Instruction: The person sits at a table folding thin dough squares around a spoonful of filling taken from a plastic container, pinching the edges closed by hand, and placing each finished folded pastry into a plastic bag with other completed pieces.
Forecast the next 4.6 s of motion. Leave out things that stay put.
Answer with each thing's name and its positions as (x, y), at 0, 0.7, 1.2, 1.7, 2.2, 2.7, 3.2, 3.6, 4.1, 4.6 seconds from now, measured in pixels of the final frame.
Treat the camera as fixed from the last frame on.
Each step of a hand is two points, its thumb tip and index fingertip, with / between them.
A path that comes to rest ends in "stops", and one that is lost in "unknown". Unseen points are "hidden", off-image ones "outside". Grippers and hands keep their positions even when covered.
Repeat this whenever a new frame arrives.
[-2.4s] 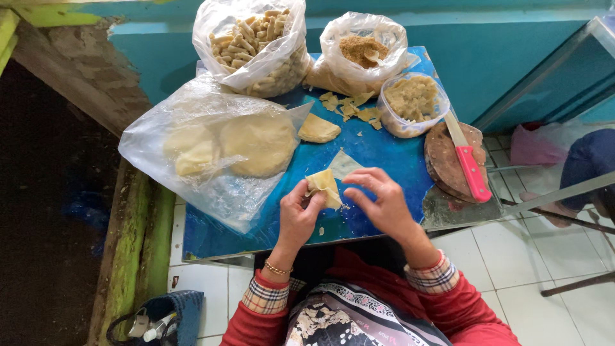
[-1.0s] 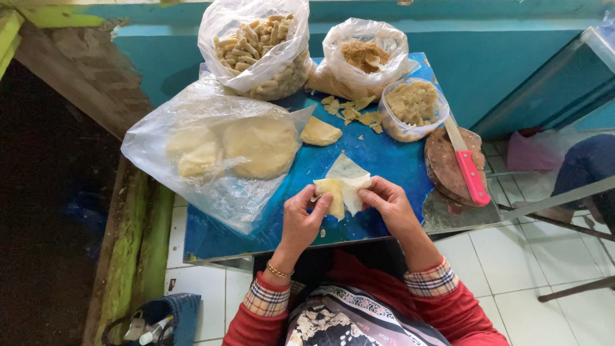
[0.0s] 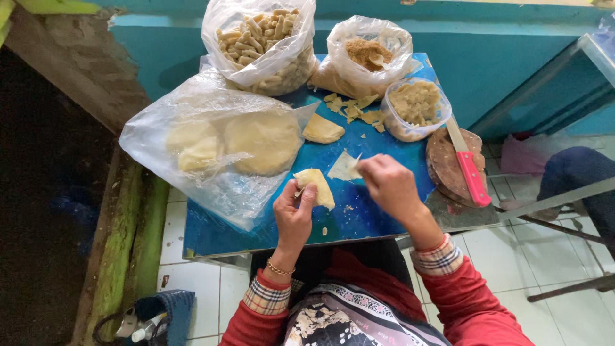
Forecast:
stack of yellow dough wrappers: (315, 186) (317, 187) (318, 188) (328, 194) (330, 192) (332, 200) (334, 204) stops
thin dough wrapper: (357, 168) (352, 173) (348, 176) stops
left hand: (312, 185)/(313, 184) (315, 186)/(315, 185) (315, 187)/(316, 184) (329, 193)/(327, 194) (333, 198)/(330, 200) (332, 198)/(329, 201) (333, 199)/(329, 200) (339, 204)/(330, 203) (341, 208)/(333, 204) (344, 216)/(336, 208)
right hand: (364, 172)/(362, 169) (364, 175)/(358, 169) (359, 195)/(353, 182) (353, 192)/(351, 185) (335, 208)/(340, 193) (338, 209)/(339, 197) (341, 207)/(340, 198) (341, 208)/(341, 200) (348, 204)/(344, 199) (351, 206)/(347, 203)

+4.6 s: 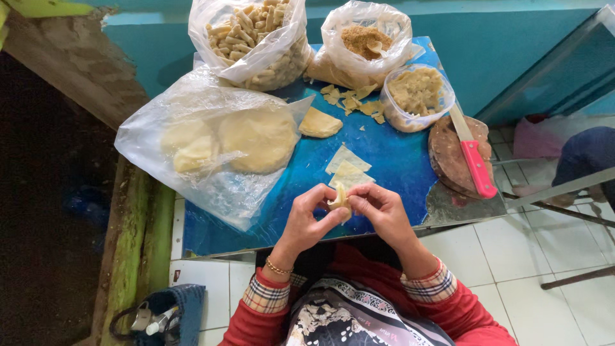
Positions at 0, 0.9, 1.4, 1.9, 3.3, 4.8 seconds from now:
stack of yellow dough wrappers: (339, 198) (334, 199) (316, 185) (325, 188) (344, 213) (341, 221)
thin dough wrapper: hidden (359, 195) (366, 182) (351, 194) stops
left hand: (345, 210)/(338, 202) (331, 204)/(333, 196) (311, 191)/(311, 184) (323, 193)/(323, 187) (343, 220)/(347, 217) (329, 213)/(335, 215)
right hand: (354, 200)/(350, 196) (369, 187)/(362, 183) (366, 185)/(369, 180) (359, 205)/(359, 195) (348, 227)/(354, 215) (363, 218)/(358, 214)

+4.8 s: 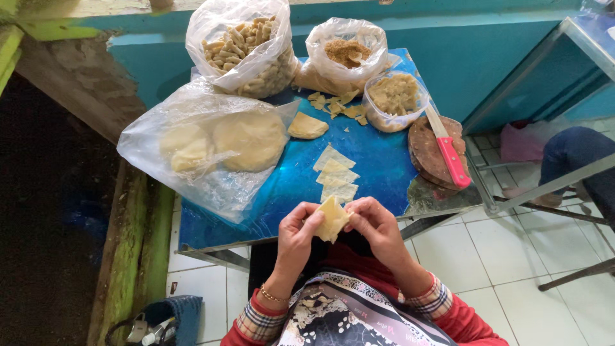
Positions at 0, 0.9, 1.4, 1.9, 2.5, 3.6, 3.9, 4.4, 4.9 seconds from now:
stack of yellow dough wrappers: (331, 218) (319, 213) (318, 163) (330, 125) (315, 132) (307, 124) stops
thin dough wrapper with ragged edge: hidden (351, 215) (370, 214) (368, 218) (365, 218) (365, 211) (348, 223) (341, 224) (373, 196)
left hand: (320, 213)/(326, 214) (307, 209)/(312, 210) (310, 164)/(309, 165) (322, 125)/(320, 116) (297, 126)/(299, 121) (352, 196)/(349, 179) (340, 219)/(342, 215) (334, 224)/(333, 218) (311, 217)/(310, 206)
right hand: (353, 216)/(348, 213) (361, 212)/(354, 205) (374, 215)/(370, 208) (373, 227)/(369, 220) (370, 225)/(366, 218) (370, 216)/(362, 210) (359, 228)/(353, 221) (363, 227)/(356, 225) (377, 205)/(374, 201)

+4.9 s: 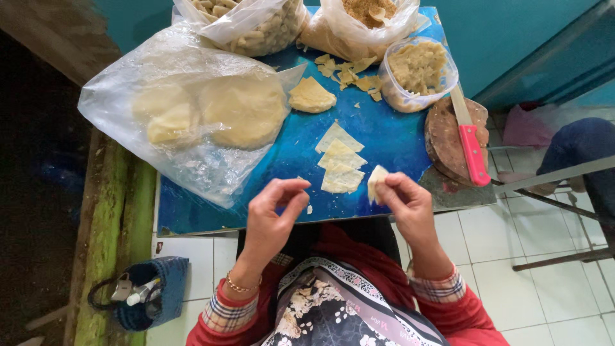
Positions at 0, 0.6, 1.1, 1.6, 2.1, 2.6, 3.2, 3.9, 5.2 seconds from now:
thin dough wrapper with ragged edge: (378, 184) (341, 186) (343, 192) stops
left hand: (306, 198)/(306, 185) (332, 212)/(336, 197) (334, 210)/(336, 199) (335, 207)/(336, 197) (335, 208)/(335, 198) (337, 214)/(338, 199) (343, 216)/(344, 200) (339, 207)/(341, 194) (334, 215)/(336, 199)
right hand: (377, 188)/(375, 183) (345, 210)/(344, 195) (422, 107)/(421, 100) (416, 106)/(414, 95) (413, 118)/(406, 94) (373, 176)/(337, 164) (385, 186)/(346, 177) (386, 143)/(354, 123) (377, 17)/(395, 15)

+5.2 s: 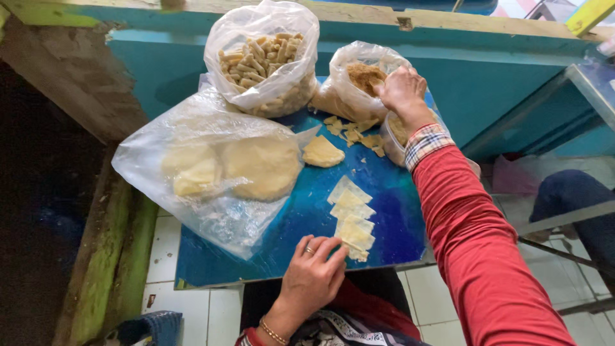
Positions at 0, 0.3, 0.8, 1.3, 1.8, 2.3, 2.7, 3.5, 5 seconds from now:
small plastic spoon: (378, 87) (384, 80) (384, 86) (370, 226) (366, 237) (368, 232) (387, 148) (380, 85) (380, 85)
left hand: (342, 266)/(345, 249) (344, 271)/(346, 254) (341, 268)/(343, 252) (332, 261)/(337, 249) (342, 259)/(349, 241) (335, 258)/(338, 244) (333, 258)/(333, 248) (332, 245)/(328, 240) (347, 247)/(347, 243)
right hand: (373, 84)/(388, 82) (388, 79)/(390, 77) (401, 86)/(396, 90) (387, 223)/(384, 220) (386, 238)/(375, 228) (388, 234)/(384, 227) (415, 150)/(410, 154) (369, 243)/(374, 237) (352, 239)/(354, 233)

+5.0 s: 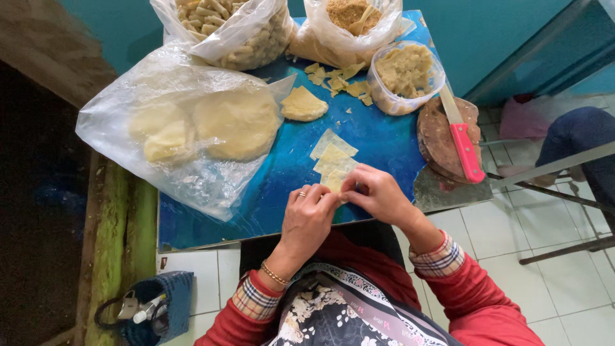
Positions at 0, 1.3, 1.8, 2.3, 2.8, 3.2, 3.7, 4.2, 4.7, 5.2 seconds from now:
thin dough wrapper with ragged edge: (340, 195) (334, 193) (334, 192) (336, 191) (337, 190) (336, 188) (332, 194) (338, 198) (345, 208) (347, 205)
left hand: (339, 202)/(338, 198) (320, 196)/(318, 195) (321, 203)/(321, 195) (325, 204)/(326, 194) (330, 197)/(331, 198) (331, 194)/(325, 192) (321, 186)/(331, 176) (323, 181)/(324, 178) (330, 221)/(327, 215) (340, 218)/(338, 214)
right hand: (345, 195)/(346, 189) (337, 203)/(337, 197) (337, 203)/(336, 197) (340, 202)/(339, 197) (342, 200)/(342, 194) (343, 204)/(338, 195) (344, 203)/(338, 196) (351, 208)/(343, 201) (355, 220)/(350, 214) (352, 221)/(351, 215)

